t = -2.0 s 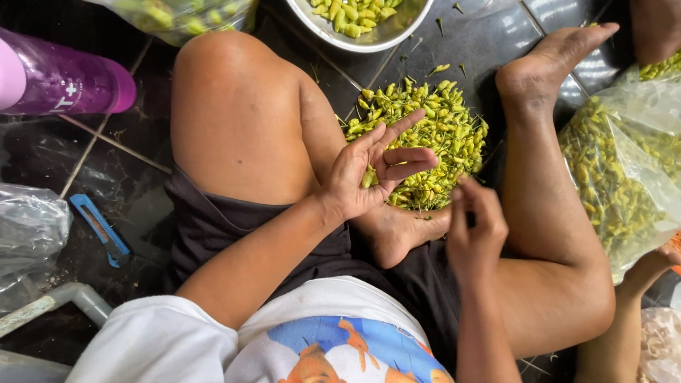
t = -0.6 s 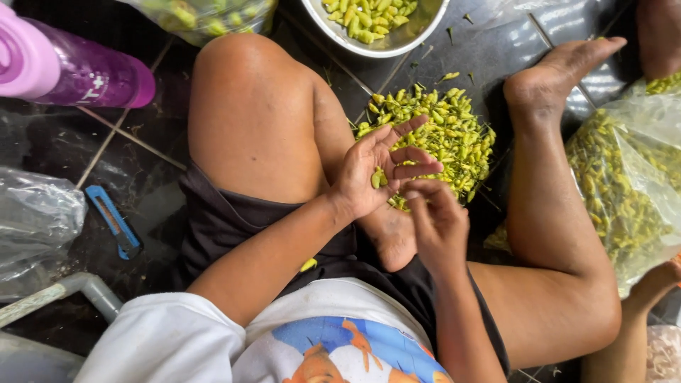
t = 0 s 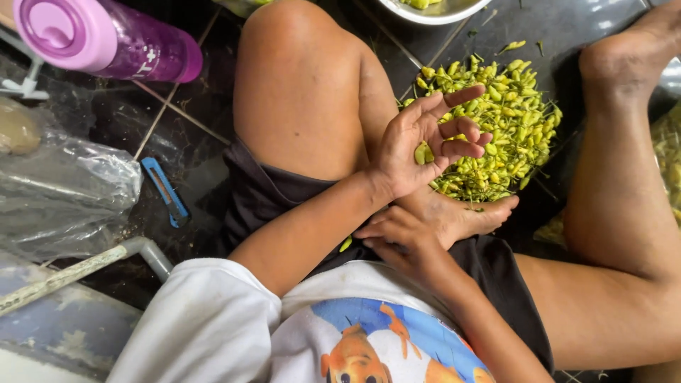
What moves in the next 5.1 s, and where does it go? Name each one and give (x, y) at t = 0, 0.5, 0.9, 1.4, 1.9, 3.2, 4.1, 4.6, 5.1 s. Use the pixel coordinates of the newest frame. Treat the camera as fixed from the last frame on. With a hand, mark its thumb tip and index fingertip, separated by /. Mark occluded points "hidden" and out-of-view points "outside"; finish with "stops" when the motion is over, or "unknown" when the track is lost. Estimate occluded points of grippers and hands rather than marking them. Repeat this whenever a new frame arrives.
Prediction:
small yellow-green chili pepper: (346, 244) (407, 211) (422, 157) hidden hidden hidden hidden hidden hidden
small yellow-green chili pepper: hidden hidden hidden hidden hidden (520, 155) (422, 156) (413, 170) (419, 166)
left hand: (438, 95)/(477, 88) (437, 97)/(480, 92) (436, 98)/(480, 95) (435, 104)/(470, 101) (441, 104)/(472, 102) (440, 104)/(471, 102) (437, 103)/(463, 98) stops
right hand: (368, 237)/(359, 232) (411, 221)/(404, 205) (431, 167)/(435, 157) (421, 176)/(421, 177) (452, 206)/(442, 191) (526, 156)/(532, 153) (425, 161)/(437, 165) (426, 186)/(424, 185) (494, 159)/(501, 145)

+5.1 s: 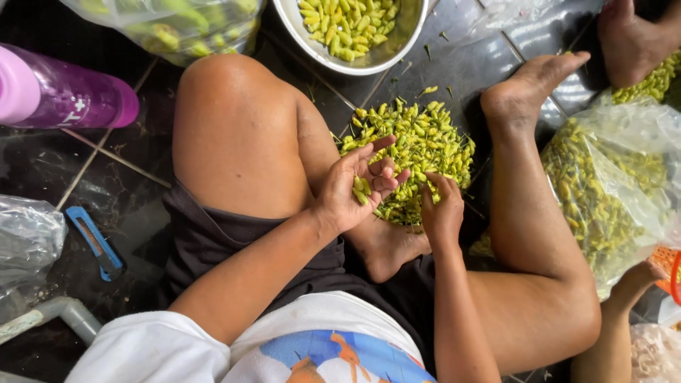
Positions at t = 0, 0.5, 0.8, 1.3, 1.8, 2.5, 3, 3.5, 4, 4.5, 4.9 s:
handful of green chili peppers: (361, 189) (363, 190) (363, 192) (360, 192) (355, 189) (356, 186) (359, 188) (359, 182) (362, 189) (377, 195) hidden
small pale green chili pepper: (433, 190) (385, 222) (362, 193) hidden hidden hidden hidden hidden hidden hidden hidden
small green chili pepper: hidden hidden hidden hidden hidden (425, 177) (363, 188) hidden hidden hidden hidden
left hand: (371, 144)/(390, 138) (373, 148)/(398, 146) (370, 148)/(391, 143) (377, 150)/(392, 144) (368, 147)/(383, 142) (368, 145)/(385, 139) (367, 145)/(385, 141) (365, 147)/(384, 144) (374, 148)/(392, 153) (383, 157)/(413, 163) (391, 178)/(387, 119)
right hand: (424, 185)/(428, 173) (397, 233)/(396, 231) (364, 207)/(372, 212) (359, 240)/(348, 230) (418, 152)/(422, 155) (436, 173)/(440, 171) (373, 197)/(373, 196) (365, 194)/(358, 197) (390, 224)/(383, 218) (408, 185)/(401, 174) (394, 135)/(382, 120)

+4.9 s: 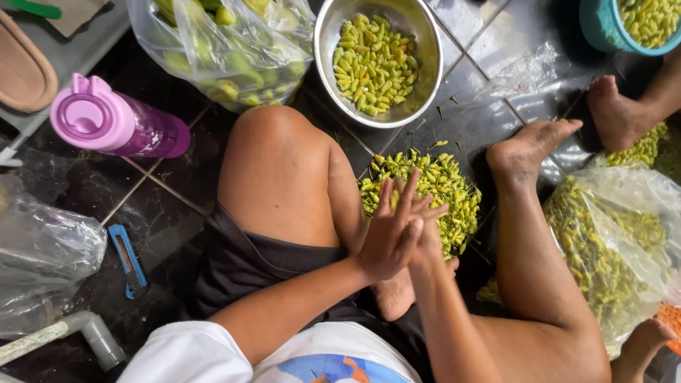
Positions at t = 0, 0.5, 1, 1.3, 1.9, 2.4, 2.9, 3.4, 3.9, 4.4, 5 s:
left hand: (420, 217)/(417, 166) (384, 183)/(377, 152) (392, 190)/(402, 173) (397, 197)/(405, 173) (398, 194)/(419, 182) (395, 188)/(420, 179) (392, 187)/(422, 181) (396, 191)/(420, 186) (401, 193)/(425, 191) (392, 189)/(419, 185) (396, 187)/(422, 187)
right hand: (416, 180)/(405, 167) (485, 152)/(482, 155) (594, 128)/(566, 123) (577, 118)/(569, 115) (498, 126)/(510, 121) (449, 218)/(456, 213) (402, 243)/(405, 232) (380, 240)/(380, 235) (398, 258)/(394, 251) (450, 216)/(456, 210) (410, 263)/(408, 247)

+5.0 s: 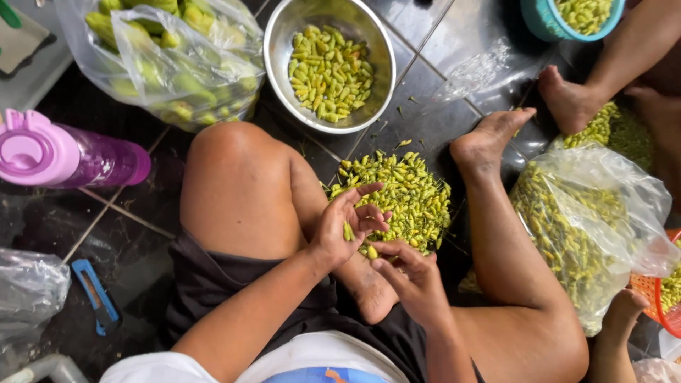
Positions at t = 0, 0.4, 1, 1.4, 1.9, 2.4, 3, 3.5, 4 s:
left hand: (357, 190)/(382, 187) (359, 193)/(382, 188) (369, 199)/(391, 196) (368, 199)/(392, 196) (389, 220)/(411, 209) (339, 194)/(362, 188) (351, 198)/(370, 198) (357, 197)/(374, 205) (357, 201)/(370, 202)
right hand: (375, 262)/(372, 247) (356, 250)/(361, 250) (354, 268)/(351, 265) (420, 240)/(408, 219) (542, 111)/(507, 114) (460, 130)/(441, 108) (536, 112)/(510, 103) (567, 114)/(524, 116) (571, 118)/(521, 118)

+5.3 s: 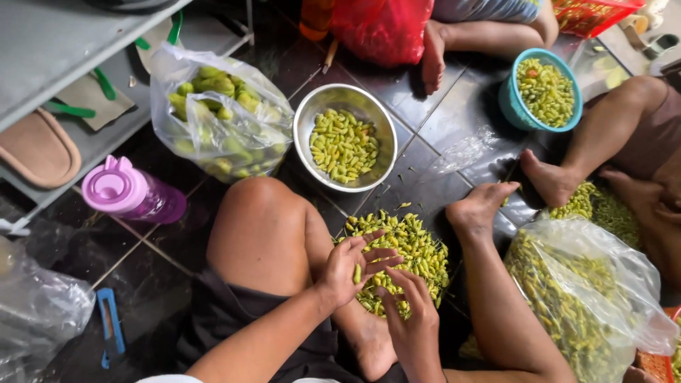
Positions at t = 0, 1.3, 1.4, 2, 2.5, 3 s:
left hand: (360, 238)/(380, 232) (361, 246)/(379, 247) (363, 248)/(381, 250) (361, 254)/(374, 256) (368, 247)/(383, 247) (360, 244)/(377, 244)
right hand: (513, 179)/(488, 175) (402, 228)/(409, 219) (397, 257)/(399, 250) (353, 282)/(352, 276) (388, 273)/(385, 265) (431, 210)/(437, 211)

